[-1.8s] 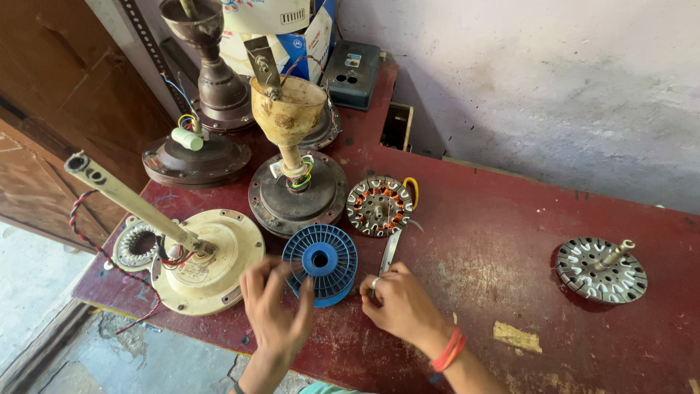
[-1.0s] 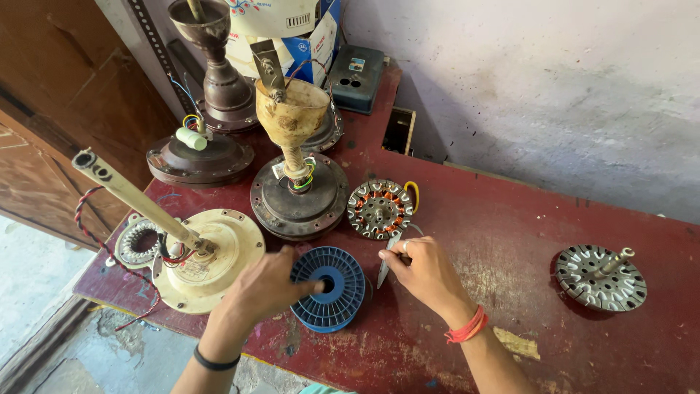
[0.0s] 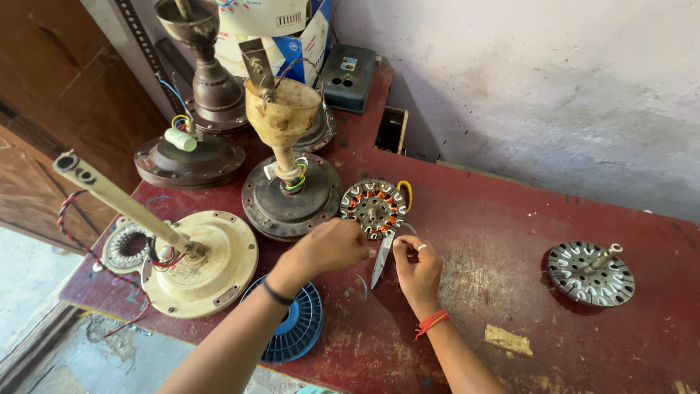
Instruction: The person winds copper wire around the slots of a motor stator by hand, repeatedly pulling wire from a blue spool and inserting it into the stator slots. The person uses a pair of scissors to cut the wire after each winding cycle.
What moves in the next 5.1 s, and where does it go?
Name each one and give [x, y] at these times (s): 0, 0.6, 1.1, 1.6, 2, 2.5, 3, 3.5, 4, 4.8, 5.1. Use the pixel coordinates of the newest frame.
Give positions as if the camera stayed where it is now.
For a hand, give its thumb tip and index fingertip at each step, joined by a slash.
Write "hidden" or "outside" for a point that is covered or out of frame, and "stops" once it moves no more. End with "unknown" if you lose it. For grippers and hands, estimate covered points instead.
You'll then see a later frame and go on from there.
stator with copper windings: [373, 208] [373, 212] [362, 216] [359, 221] [368, 213] [365, 213] [368, 210] [364, 212] [371, 213] [378, 209] [370, 213]
thin copper wire: hidden hidden hidden hidden hidden hidden [368, 263] [355, 298] [357, 305] [364, 270] [361, 271]
left hand: [372, 253]/[358, 247] [378, 186]/[383, 185] [372, 203]/[384, 191] [365, 223]/[389, 193] [364, 208]/[381, 188] [373, 186]/[377, 182] [374, 193]/[379, 187] [373, 194]/[380, 189] [375, 192]/[379, 184] [382, 191]/[382, 182] [374, 187]/[377, 184]
right hand: [397, 241]/[398, 240] [390, 232]/[385, 244] [380, 208]/[375, 214] [369, 190]/[370, 192] [359, 246]/[357, 247] [377, 210]/[383, 212] [367, 313]/[362, 308] [366, 213]/[371, 216] [417, 232]/[415, 240] [416, 228]/[417, 228] [384, 207]/[384, 195]

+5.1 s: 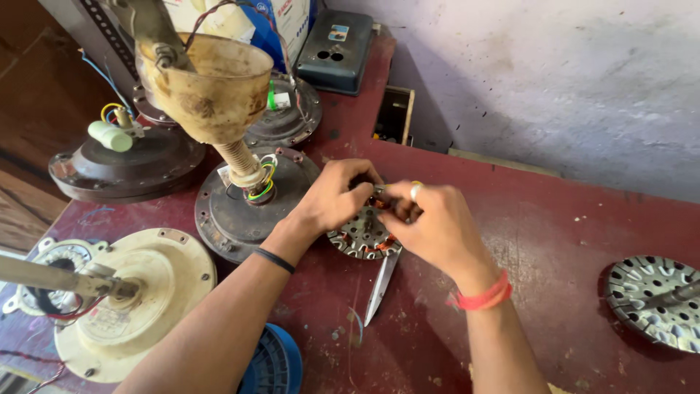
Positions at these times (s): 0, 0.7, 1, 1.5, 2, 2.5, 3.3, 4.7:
thin copper wire: [354, 312] [345, 271] [333, 277] [341, 281] [331, 273] [329, 272] hidden [322, 267]
left hand: [370, 188]/[374, 184] [357, 181]/[372, 176] [360, 186]/[375, 165] [370, 175]/[373, 170] [348, 167]/[363, 159] [339, 169]/[357, 157] [382, 197]/[382, 185] [365, 190]/[372, 186]
right hand: [385, 218]/[385, 200] [392, 181]/[392, 174] [388, 160]/[392, 155] [387, 176]/[390, 171] [383, 165]/[383, 166] [371, 165]/[374, 165] [296, 331]/[291, 328] [374, 217]/[372, 202]

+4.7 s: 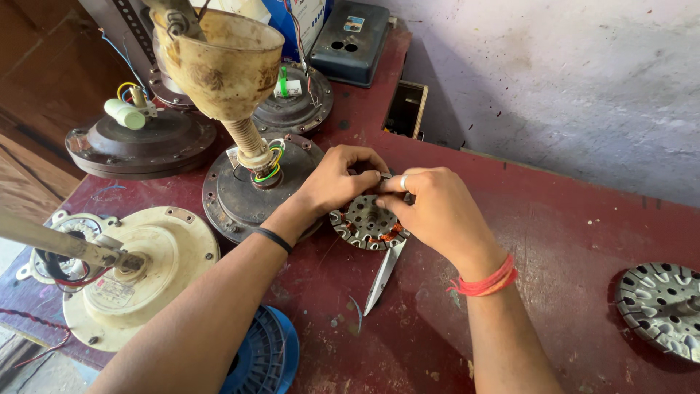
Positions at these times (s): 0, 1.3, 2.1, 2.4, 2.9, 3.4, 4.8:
thin copper wire: [327, 252] hidden [327, 257] [325, 258] [324, 267] [322, 276] [334, 279]
left hand: [375, 178]/[382, 175] [376, 182]/[378, 178] [378, 183]/[381, 180] [378, 183]/[381, 179] [374, 178]/[381, 178] [384, 183]/[381, 180] [365, 174]/[386, 160]
right hand: [382, 205]/[382, 189] [385, 201]/[382, 194] [275, 361]/[277, 341] outside/[246, 385] [378, 198]/[378, 197] outside [394, 153]/[396, 153]

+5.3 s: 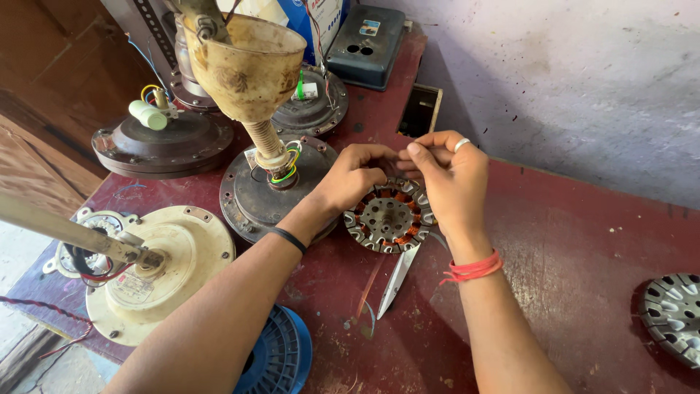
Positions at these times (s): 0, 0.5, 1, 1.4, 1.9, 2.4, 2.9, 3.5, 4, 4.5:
thin copper wire: [369, 285] [360, 279] [333, 291] [324, 256] [324, 260] hidden hidden hidden hidden hidden
left hand: [381, 179]/[400, 163] [372, 160]/[379, 170] [397, 188]/[403, 179] [384, 177]/[399, 163] [391, 182]/[400, 165] [383, 179]/[393, 166] [379, 174]/[389, 167] [395, 182]/[396, 177] stops
right hand: [413, 145]/[414, 145] [397, 164]/[395, 163] [270, 330]/[270, 323] [406, 179]/[406, 153] [403, 190]/[406, 161] [401, 190]/[410, 154] [391, 195]/[400, 152] [411, 186]/[408, 157] [413, 186]/[407, 161] [408, 187]/[413, 159]

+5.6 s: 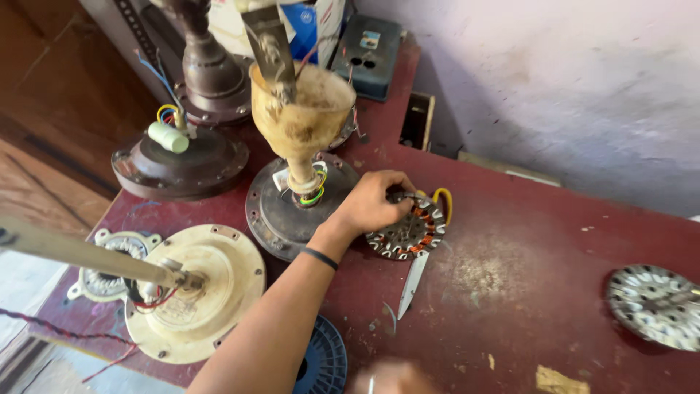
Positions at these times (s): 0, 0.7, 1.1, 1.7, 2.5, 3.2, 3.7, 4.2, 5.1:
blue wire spool: [322, 357] [322, 357] [322, 357] [301, 372] [330, 301] [309, 388] outside stops
stator with copper windings: [406, 227] [397, 243] [397, 243] [397, 243] [397, 243] [397, 243] [397, 243] [390, 243] [392, 260]
thin copper wire: hidden [430, 310] [413, 314] [271, 324] hidden hidden hidden hidden hidden
left hand: [408, 205]/[410, 195] [421, 184]/[421, 176] [374, 344]/[393, 322] [261, 316]/[266, 313] [312, 309]/[289, 284] [310, 329]/[299, 286] [347, 299]/[356, 268] [392, 208]/[396, 209] [394, 246]/[414, 234]
right hand: [371, 380]/[362, 378] [474, 321]/[475, 323] [438, 313]/[450, 316] outside outside [395, 359]/[398, 353] [400, 335]/[392, 322] [404, 242]/[405, 244] [428, 214]/[425, 220]

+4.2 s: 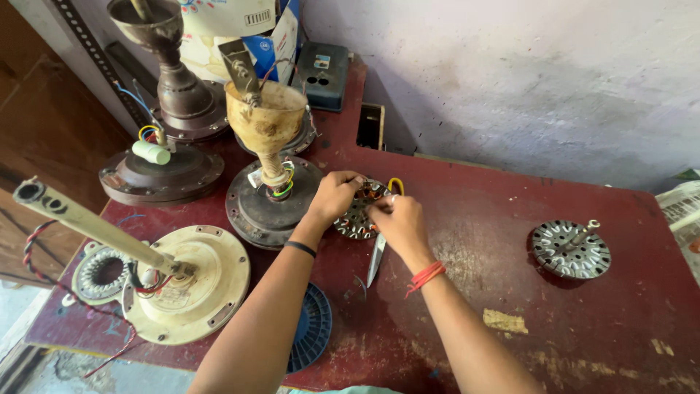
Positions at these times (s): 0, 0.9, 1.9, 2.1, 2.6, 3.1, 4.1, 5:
left hand: [358, 181]/[361, 182] [362, 211]/[378, 200] [359, 190]/[368, 183] [363, 185]/[366, 181] [363, 191]/[367, 185] [364, 193]/[369, 185] [364, 198]/[372, 188] [366, 211]/[377, 191]
right hand: [370, 207]/[372, 209] [388, 180]/[386, 186] [380, 212]/[380, 226] [366, 188]/[369, 197] [355, 331]/[354, 329] [368, 208]/[368, 209] [353, 325]/[354, 326] [374, 182]/[370, 182]

